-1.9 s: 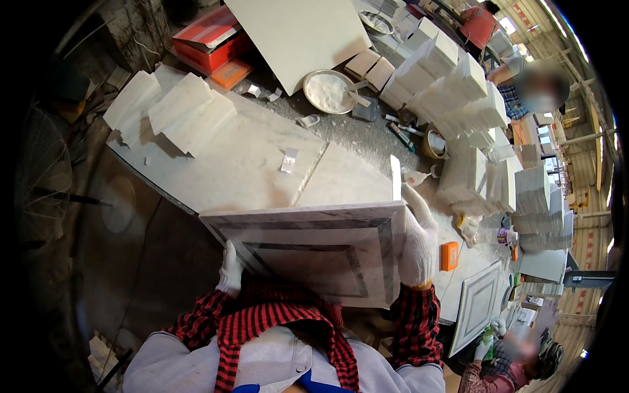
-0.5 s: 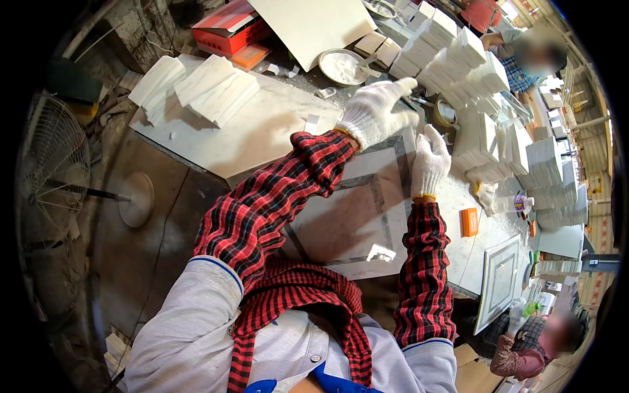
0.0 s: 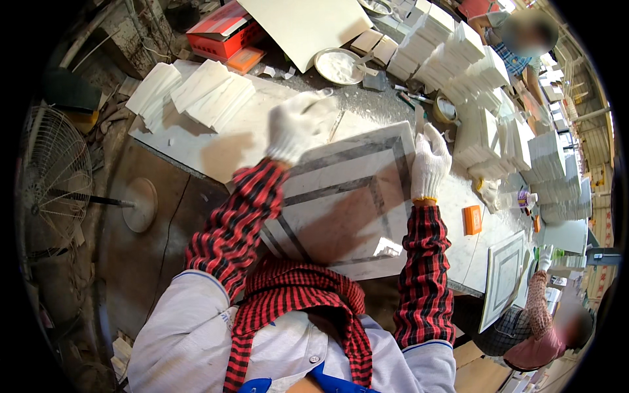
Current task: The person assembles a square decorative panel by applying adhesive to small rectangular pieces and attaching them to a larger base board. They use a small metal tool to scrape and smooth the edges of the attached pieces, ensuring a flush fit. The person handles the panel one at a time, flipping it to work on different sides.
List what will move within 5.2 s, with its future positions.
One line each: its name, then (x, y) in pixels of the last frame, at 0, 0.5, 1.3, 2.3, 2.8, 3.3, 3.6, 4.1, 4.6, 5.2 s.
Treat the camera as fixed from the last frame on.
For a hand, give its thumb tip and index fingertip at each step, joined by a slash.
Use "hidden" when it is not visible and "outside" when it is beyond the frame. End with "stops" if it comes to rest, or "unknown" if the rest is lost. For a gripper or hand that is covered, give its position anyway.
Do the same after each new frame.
square marble panel with grey inlay borders: (336, 209) (333, 221) (341, 219) (309, 207) (282, 178) (311, 187) (325, 196) (396, 281) (396, 264) (367, 227)
thin metal scraper blade: (420, 120) (406, 126) (344, 76) stops
left hand: (328, 104)/(326, 105) (246, 231)/(247, 228) (284, 239)/(287, 231) (235, 232)/(228, 219) (205, 228)/(185, 210) (223, 246)/(198, 229) (225, 262)/(202, 245) (304, 315)/(294, 311) (362, 313)/(368, 307) (362, 313)/(375, 296)
right hand: (422, 135)/(424, 126) (411, 138)/(406, 129) (351, 85)/(349, 81) (422, 169)/(415, 177) (444, 117)/(418, 111) (453, 129)/(430, 127) (444, 169)/(446, 139) (482, 259)/(442, 237) (455, 236)/(447, 229) (432, 223)/(428, 215)

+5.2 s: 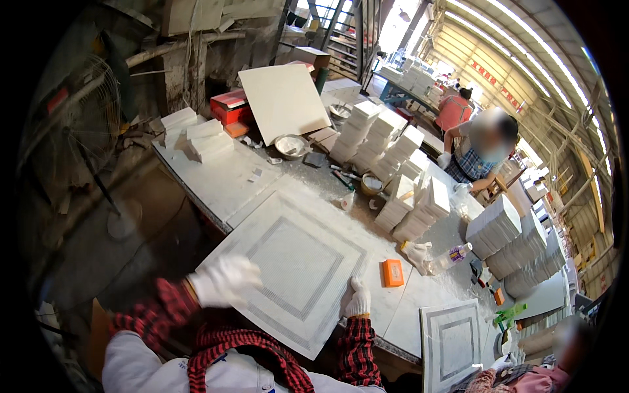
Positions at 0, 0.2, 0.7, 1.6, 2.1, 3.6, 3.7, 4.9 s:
square marble panel with grey inlay borders: (288, 270) (282, 270) (288, 269) (285, 272) (290, 270) (272, 272) (272, 273) (267, 245)
left hand: (244, 298)/(257, 282) (177, 128)/(182, 107) (179, 125)/(184, 105) (183, 112)/(188, 94) (240, 191)/(240, 178) (208, 242)/(215, 242) (208, 243)/(216, 242) (292, 217)/(296, 206)
right hand: (351, 277)/(349, 271) (356, 281)/(353, 275) (356, 278)/(354, 274) (358, 281)/(355, 277) (355, 282)/(351, 280) (319, 265)/(323, 261) (318, 265)/(322, 261) (303, 261)/(309, 256)

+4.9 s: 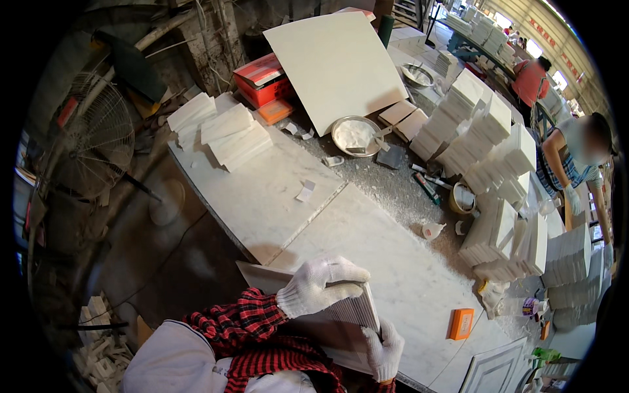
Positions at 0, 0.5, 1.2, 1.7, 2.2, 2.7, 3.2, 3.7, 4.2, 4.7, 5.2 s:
square marble panel with grey inlay borders: (319, 319) (319, 325) (289, 283) (287, 282) (278, 279) (297, 295) (311, 321) stops
thin metal scraper blade: (356, 149) (356, 149) (357, 152) (354, 153) (362, 152) (394, 165) (415, 306) (394, 314) stops
left hand: (357, 292)/(364, 278) (359, 295)/(366, 283) (360, 298)/(370, 283) (360, 306)/(369, 288) (358, 303)/(373, 286) (368, 298)/(374, 284) (367, 296)/(376, 282) (367, 295)/(380, 284) stops
right hand: (364, 330)/(372, 320) (366, 333)/(369, 319) (360, 162)/(376, 145) (366, 158)/(368, 160) (374, 151)/(372, 152) (418, 177)/(412, 174) (431, 325)/(427, 318) (409, 336)/(408, 328) (406, 336)/(406, 328) (406, 337)/(408, 330) (404, 343)/(409, 334)

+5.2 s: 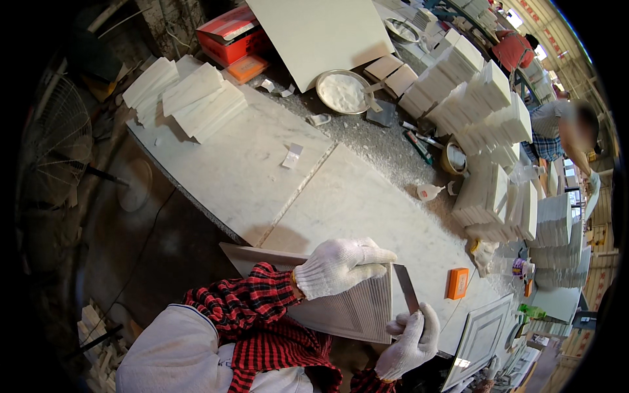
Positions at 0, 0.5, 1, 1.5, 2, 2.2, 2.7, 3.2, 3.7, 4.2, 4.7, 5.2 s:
square marble panel with grey inlay borders: (319, 306) (322, 307) (318, 302) (300, 276) (320, 283) (322, 289) (324, 301) (325, 302) (326, 302) (326, 301) (324, 300) (297, 273)
thin metal scraper blade: (406, 288) (408, 289) (404, 174) (358, 109) stops
small white glue squeeze bottle: (428, 192) (428, 192) (428, 192) (428, 192) (428, 195) (432, 194) (415, 302) (416, 302) (416, 300) (417, 298) (440, 229) (430, 186)
left hand: (381, 273)/(392, 258) (379, 274)/(393, 259) (379, 272)/(396, 258) (374, 273)/(396, 257) (379, 272)/(395, 259) (381, 273)/(394, 257) (376, 276)/(392, 239) (379, 277)/(394, 237) (380, 280)/(395, 238) (378, 278)/(394, 239) (380, 277)/(393, 236) (381, 281)/(397, 250)
right hand: (420, 314)/(422, 304) (425, 308)/(421, 299) (429, 192)/(422, 184) (368, 129)/(380, 114) (425, 200)/(436, 197) (430, 199)/(435, 195) (416, 306)/(417, 295) (419, 299)/(422, 291) (420, 297)/(422, 291) (419, 297)/(423, 290) (439, 229)/(442, 219) (424, 185)/(431, 181)

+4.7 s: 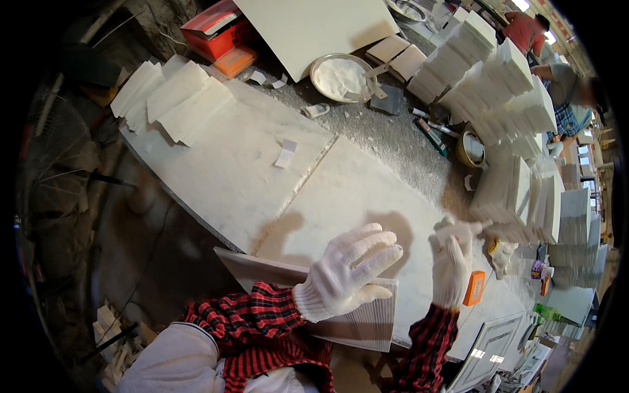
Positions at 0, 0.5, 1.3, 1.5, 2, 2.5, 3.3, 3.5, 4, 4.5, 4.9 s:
square marble panel with grey inlay borders: (319, 319) (290, 289) (269, 276) (270, 275) (287, 280) (316, 316) (326, 329) (312, 310) (299, 295) (300, 301) (305, 303)
thin metal scraper blade: (355, 97) (355, 97) (357, 96) (356, 96) (432, 176) (422, 302) (413, 298) (431, 276) (377, 85) (413, 263) (399, 287)
small white glue squeeze bottle: (456, 234) (445, 180) stops
left hand: (384, 292)/(399, 250) (385, 297)/(402, 267) (376, 296)/(399, 281) (377, 299)/(399, 277) (387, 290)/(389, 276) (386, 296)/(398, 261) (386, 295)/(395, 260) (388, 295)/(394, 254) (394, 294)/(403, 266) (388, 294)/(396, 260) (389, 292)/(397, 260)
right hand: (454, 234)/(458, 220) (439, 179)/(446, 174) (365, 99)/(367, 93) (371, 98)/(368, 94) (453, 195)/(446, 182) (439, 312)/(437, 302) (426, 311)/(426, 297) (443, 286)/(437, 272) (385, 90)/(384, 76) (422, 280)/(420, 267) (402, 301)/(409, 291)

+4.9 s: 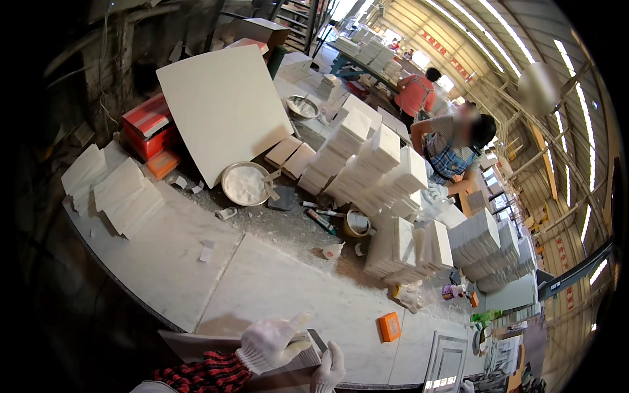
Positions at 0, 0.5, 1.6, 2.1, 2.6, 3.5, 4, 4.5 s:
square marble panel with grey inlay borders: (246, 365) (257, 368) (260, 374) (268, 376) (266, 372) (254, 363) stops
thin metal scraper blade: (318, 341) (318, 334) (312, 333) (299, 343) (303, 343) (290, 331) (299, 334) (313, 336)
left hand: (307, 341)/(305, 317) (305, 332)/(301, 301) (282, 312)/(277, 292) (273, 316)/(273, 297) (274, 320)/(270, 299) (275, 342)/(263, 311) (277, 346)/(270, 314) (277, 344)/(272, 313)
right hand: (327, 351)/(330, 343) (328, 344)/(328, 337) (323, 344)/(323, 336) (322, 353)/(317, 350) (311, 357)/(301, 344) (306, 317)/(297, 321) (315, 319)/(306, 323) (326, 320)/(318, 322)

